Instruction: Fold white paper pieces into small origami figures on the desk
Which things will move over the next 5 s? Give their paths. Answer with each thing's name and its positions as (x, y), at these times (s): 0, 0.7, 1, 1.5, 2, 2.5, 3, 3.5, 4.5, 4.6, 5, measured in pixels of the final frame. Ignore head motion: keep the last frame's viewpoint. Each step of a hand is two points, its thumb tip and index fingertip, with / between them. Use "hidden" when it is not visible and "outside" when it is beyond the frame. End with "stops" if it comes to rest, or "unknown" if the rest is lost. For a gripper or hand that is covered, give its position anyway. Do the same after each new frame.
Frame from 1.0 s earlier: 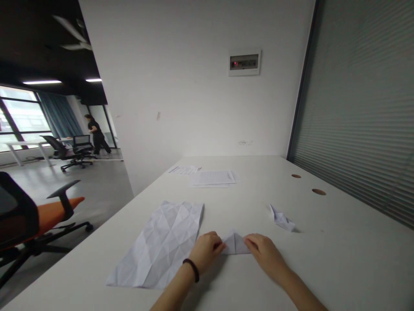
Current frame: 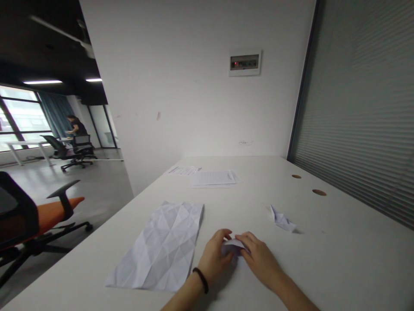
white folded paper boat: (235, 246) (235, 247) (235, 247) (235, 255) (239, 263) (241, 252) (251, 238) (240, 252) (237, 250) (238, 249) (237, 254)
left hand: (228, 255)/(232, 235) (225, 253)/(238, 251) (230, 256)/(235, 256) (224, 245)/(229, 237) (228, 255)/(237, 238) (229, 240)/(230, 235) (231, 246)/(234, 229) (230, 254)/(234, 252) (230, 252)/(235, 246) (230, 250)/(234, 244) (227, 251)/(234, 240)
right hand: (243, 249)/(233, 237) (249, 253)/(236, 247) (239, 257)/(236, 254) (241, 245)/(237, 244) (241, 254)/(236, 246) (239, 242)/(240, 235) (250, 237)/(246, 237) (251, 259)/(233, 248) (240, 256)/(232, 248) (239, 253)/(233, 246) (245, 249)/(235, 242)

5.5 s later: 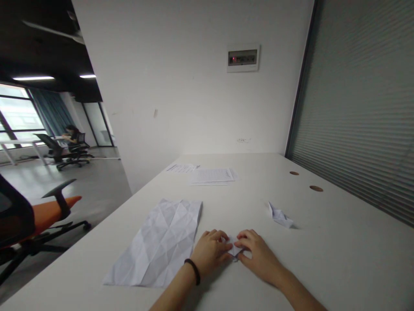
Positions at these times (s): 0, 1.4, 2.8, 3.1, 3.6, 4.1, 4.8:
left hand: (231, 256)/(235, 249) (228, 244)/(233, 246) (233, 246)/(233, 242) (234, 241)/(230, 235) (232, 242)/(234, 239) (231, 240)/(233, 234) (230, 253)/(234, 251)
right hand: (240, 255)/(234, 247) (234, 245)/(230, 239) (236, 250)/(234, 253) (233, 246)/(232, 232) (234, 241)/(235, 241) (240, 242)/(238, 241) (242, 253)/(236, 251)

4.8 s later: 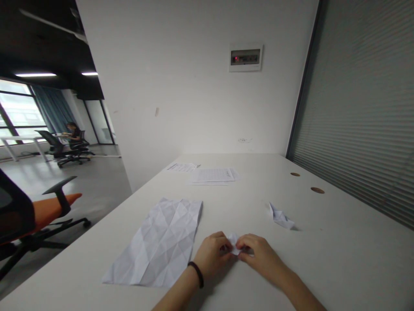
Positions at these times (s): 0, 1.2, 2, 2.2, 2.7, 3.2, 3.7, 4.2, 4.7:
white folded paper boat: (234, 244) (235, 244) (234, 240) (234, 240) (234, 240) (235, 242) (264, 220) (270, 218) (269, 218)
left hand: (230, 253)/(234, 252) (228, 247)/(232, 240) (218, 234)/(221, 237) (215, 234)/(217, 238) (214, 236)/(218, 238) (218, 237)/(222, 235) (201, 222)/(205, 217) (197, 235)/(192, 218) (194, 236)/(186, 223)
right hand: (242, 254)/(236, 252) (239, 247)/(237, 241) (251, 236)/(251, 241) (254, 236)/(255, 242) (253, 237)/(254, 241) (249, 239)/(247, 239) (273, 222)/(272, 222) (273, 219)/(273, 216) (243, 248)/(240, 232)

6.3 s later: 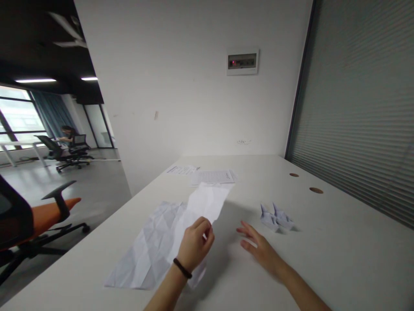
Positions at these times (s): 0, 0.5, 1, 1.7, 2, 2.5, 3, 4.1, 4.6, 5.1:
creased white paper sheet: (199, 223) (233, 254) (234, 251) (236, 255) (236, 256) (232, 259) stops
left hand: (211, 230)/(213, 237) (215, 232)/(219, 220) (212, 232)/(197, 210) (199, 232)/(214, 228) (207, 240)/(222, 232) (231, 260)/(232, 237) (224, 251)/(220, 226) (215, 251)/(221, 223) (225, 238)/(226, 222) (243, 295)/(240, 246)
right hand: (242, 241)/(240, 222) (254, 234)/(248, 223) (255, 232)/(251, 222) (263, 236)/(255, 233) (266, 234)/(254, 235) (234, 258)/(232, 235) (240, 250)/(245, 228) (240, 247)/(236, 238) (241, 256)/(236, 255) (240, 258)/(233, 253)

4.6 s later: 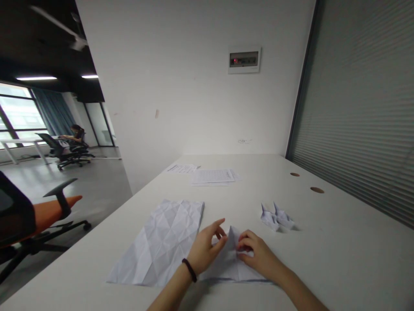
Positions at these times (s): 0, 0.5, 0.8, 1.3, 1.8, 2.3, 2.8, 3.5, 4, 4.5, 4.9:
creased white paper sheet: (232, 257) (234, 256) (233, 251) (235, 253) (233, 252) (232, 258) (233, 225) (235, 239) stops
left hand: (226, 236)/(227, 220) (244, 293)/(240, 245) (238, 274)/(235, 241) (222, 241)/(222, 245) (220, 248)/(229, 234) (229, 257)/(221, 216) (232, 236)/(230, 228) (231, 265)/(234, 240) (217, 241)/(223, 235) (221, 254)/(227, 237) (222, 257)/(228, 238)
right hand: (242, 255)/(237, 254) (241, 256)/(234, 251) (243, 276)/(236, 250) (248, 241)/(247, 247) (245, 253)/(242, 234) (246, 240)/(247, 219) unknown

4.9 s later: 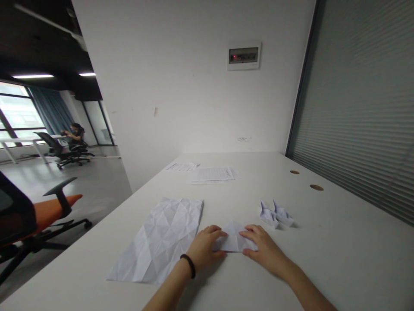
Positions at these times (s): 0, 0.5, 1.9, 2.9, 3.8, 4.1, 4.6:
creased white paper sheet: (234, 238) (230, 232) (236, 242) (235, 252) stops
left hand: (222, 254)/(228, 236) (223, 237)/(224, 215) (220, 242)/(228, 212) (226, 251)/(234, 235) (236, 272)/(240, 246) (231, 275)/(239, 250) (227, 238)/(227, 247)
right hand: (246, 252)/(239, 233) (243, 242)/(236, 225) (246, 233)/(240, 227) (246, 263)/(233, 250) (246, 262)/(237, 254) (245, 261)/(239, 253) (242, 240)/(238, 243)

